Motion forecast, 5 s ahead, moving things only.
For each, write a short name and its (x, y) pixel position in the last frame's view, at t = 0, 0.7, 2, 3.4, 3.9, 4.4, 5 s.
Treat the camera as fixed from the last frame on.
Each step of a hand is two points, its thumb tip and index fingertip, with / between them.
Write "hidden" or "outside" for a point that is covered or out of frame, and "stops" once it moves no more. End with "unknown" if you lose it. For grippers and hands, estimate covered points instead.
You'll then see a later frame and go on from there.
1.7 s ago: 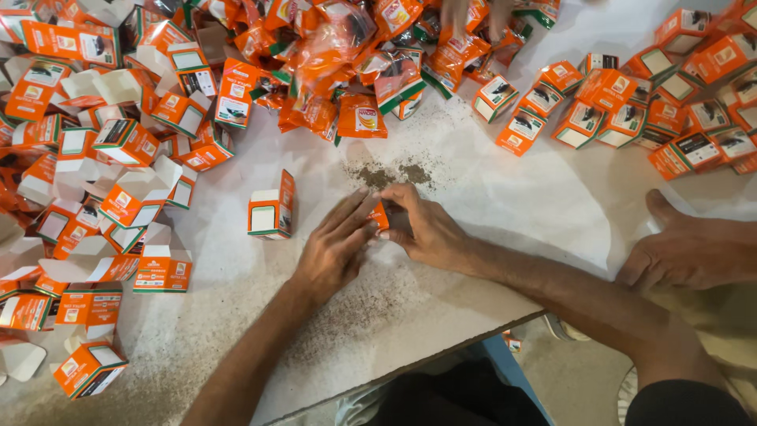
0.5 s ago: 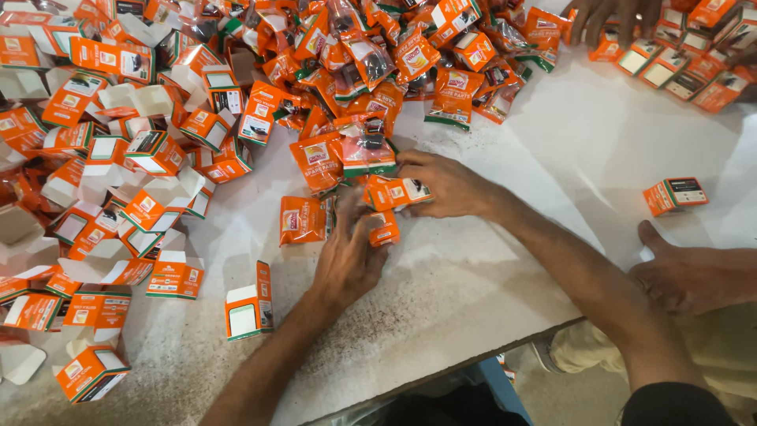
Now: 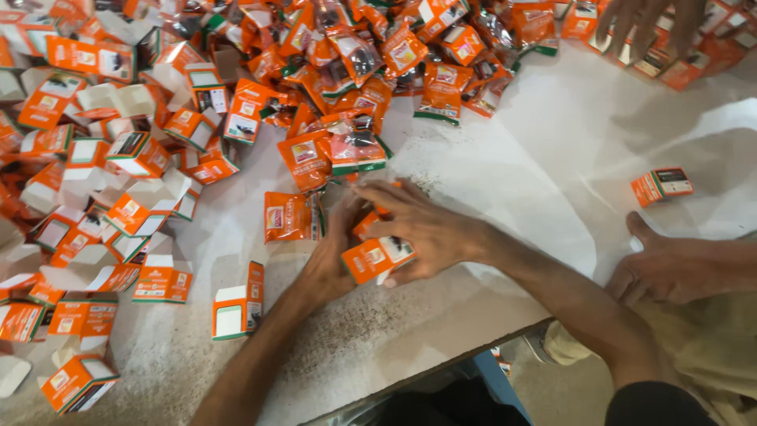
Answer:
small orange carton: (369, 225) (522, 106) hidden hidden hidden hidden hidden
small orange carton: (378, 257) (499, 170) hidden hidden hidden hidden hidden
small orange carton: (394, 188) (573, 118) hidden hidden hidden hidden hidden
small orange carton: (237, 306) (237, 306) (344, 242) (350, 221) (349, 228) (346, 229) (342, 228)
orange plastic pouch: (291, 218) (291, 218) (311, 229) (351, 228) (348, 233) (351, 231) hidden
left hand: (382, 266)/(358, 197) (335, 252)/(329, 223) (302, 237)/(305, 215) (350, 233)/(349, 212) (352, 230)/(345, 213) (338, 219)/(331, 219) (334, 224)/(326, 220)
right hand: (393, 286)/(362, 237) (511, 187)/(497, 146) (350, 268)/(353, 227) (352, 257)/(353, 207) (359, 253)/(353, 209) (359, 254)/(359, 213) (364, 254)/(349, 217)

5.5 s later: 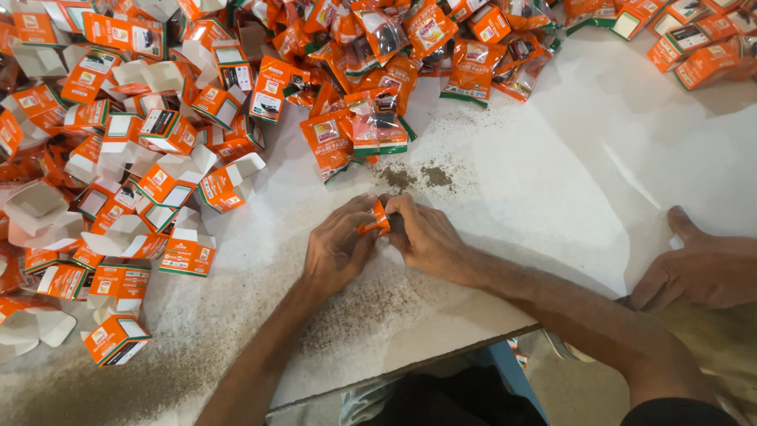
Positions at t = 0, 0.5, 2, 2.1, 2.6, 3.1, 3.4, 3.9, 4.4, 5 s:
small orange carton: (376, 219) (372, 222) (586, 110) stops
small orange carton: (226, 187) (226, 187) (401, 220) (400, 218) (390, 218) (370, 213) (373, 217) (379, 220) (388, 216) (562, 101)
orange plastic pouch: (328, 141) (328, 141) (378, 219) (377, 218) (380, 219) (366, 215) hidden hidden hidden hidden
small orange carton: (238, 140) (238, 140) (238, 140) (238, 140) (238, 140) (238, 140) (238, 140) (238, 140) (238, 140) (261, 142)
left hand: (373, 233)/(371, 217) (359, 242)/(356, 212) (381, 236)/(378, 218) (371, 240)/(378, 207) (376, 217)/(375, 198) (370, 222)/(373, 204) (371, 214)/(373, 209) (375, 233)/(373, 214) (372, 246)/(374, 220) (289, 159)/(287, 137)
right hand: (387, 237)/(392, 209) (385, 233)/(375, 197) (391, 236)/(383, 201) (387, 241)/(385, 200) (384, 245)/(383, 201) (384, 240)/(376, 207) (386, 240)/(376, 209) (385, 238)/(395, 205) (400, 239)/(384, 214) (403, 222)/(407, 183)

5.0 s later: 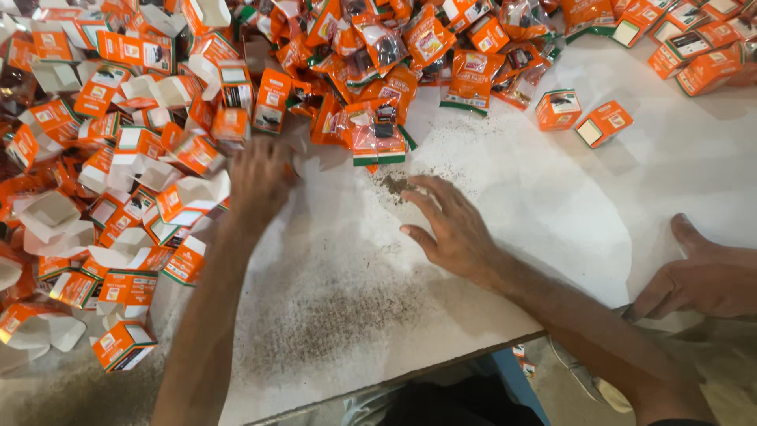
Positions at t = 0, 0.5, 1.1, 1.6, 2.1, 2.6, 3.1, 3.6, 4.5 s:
small orange carton: (263, 154) (401, 215) (394, 219) (402, 232) (390, 229) (371, 223) (378, 228) (383, 228) (548, 127)
orange and clear plastic pouch: (377, 137) (377, 137) (383, 141) (388, 227) (387, 231) hidden hidden hidden hidden
small orange carton: hidden hidden (441, 152) (441, 152) (441, 152) (441, 152) (441, 152) (441, 152) (446, 171)
left hand: (291, 169)/(288, 148) (343, 223)/(338, 191) (380, 141)/(386, 115) (386, 249)/(382, 228) (384, 229)/(384, 217) (374, 218)/(370, 211) (365, 228)/(369, 211) (376, 245)/(376, 230) (439, 170)/(454, 136)
right hand: (401, 231)/(404, 193) (400, 233)/(394, 182) (394, 245)/(396, 200) (388, 255)/(385, 219) (387, 254)/(386, 205) (390, 247)/(380, 218) (387, 248)/(390, 219) (386, 247)/(388, 215) (440, 211)/(446, 195)

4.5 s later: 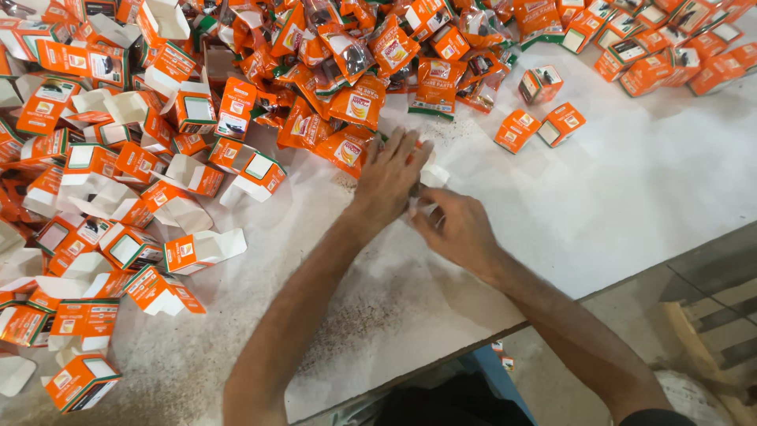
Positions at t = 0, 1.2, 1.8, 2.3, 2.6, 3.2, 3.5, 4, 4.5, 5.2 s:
small orange carton: (419, 175) (382, 220) (376, 219) (373, 223) (362, 220) (356, 216) (357, 220) (367, 226) (364, 226) (377, 213)
orange plastic pouch: (345, 150) (363, 222) (367, 233) (366, 227) (357, 224) (352, 222) (357, 227) hidden hidden hidden
left hand: (412, 175)/(425, 141) (359, 237)/(359, 222) (381, 251)/(376, 220) (373, 224)/(364, 216) (366, 223)/(352, 207) (362, 220)/(353, 198) (354, 219)/(361, 217) (355, 227)/(358, 209) (366, 239)/(362, 227) (347, 244)/(344, 219)
right hand: (416, 215)/(420, 199) (376, 238)/(372, 203) (373, 252)/(372, 203) (373, 248)/(371, 202) (374, 247)/(372, 200) (369, 257)/(365, 204) (378, 247)/(368, 214) (370, 246)/(377, 218) (370, 244)/(380, 209) (384, 230)/(363, 200)

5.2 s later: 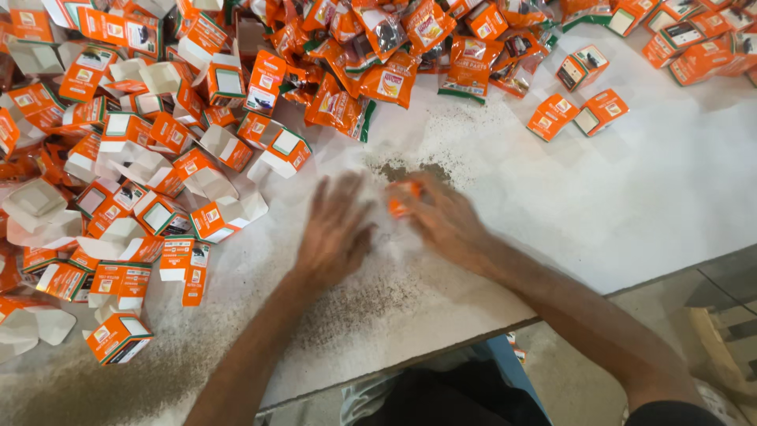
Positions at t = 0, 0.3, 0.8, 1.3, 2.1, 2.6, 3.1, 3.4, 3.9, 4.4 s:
small orange carton: (405, 198) (572, 94) stops
small orange carton: (285, 153) (327, 170) (399, 190) (400, 209) (384, 200) (378, 198) (388, 209) (388, 209) (385, 209) (542, 75)
orange plastic pouch: (339, 109) (339, 109) (340, 111) (367, 208) (378, 203) (375, 199) hidden hidden hidden hidden
left hand: (372, 227)/(371, 202) (303, 180)/(306, 161) (354, 141)/(368, 123) (363, 224)/(364, 215) (385, 209)/(362, 178) (381, 209)/(383, 189) (378, 215)/(382, 194) (384, 223)/(381, 207) (383, 241)/(385, 218) (289, 143)/(288, 133)
right hand: (410, 216)/(391, 183) (409, 209)/(426, 147) (400, 214)/(409, 171) (391, 236)/(394, 193) (392, 232)/(388, 190) (394, 241)/(389, 192) (398, 228)/(399, 206) (398, 226)/(400, 198) (392, 233)/(385, 201) (403, 206)/(408, 162)

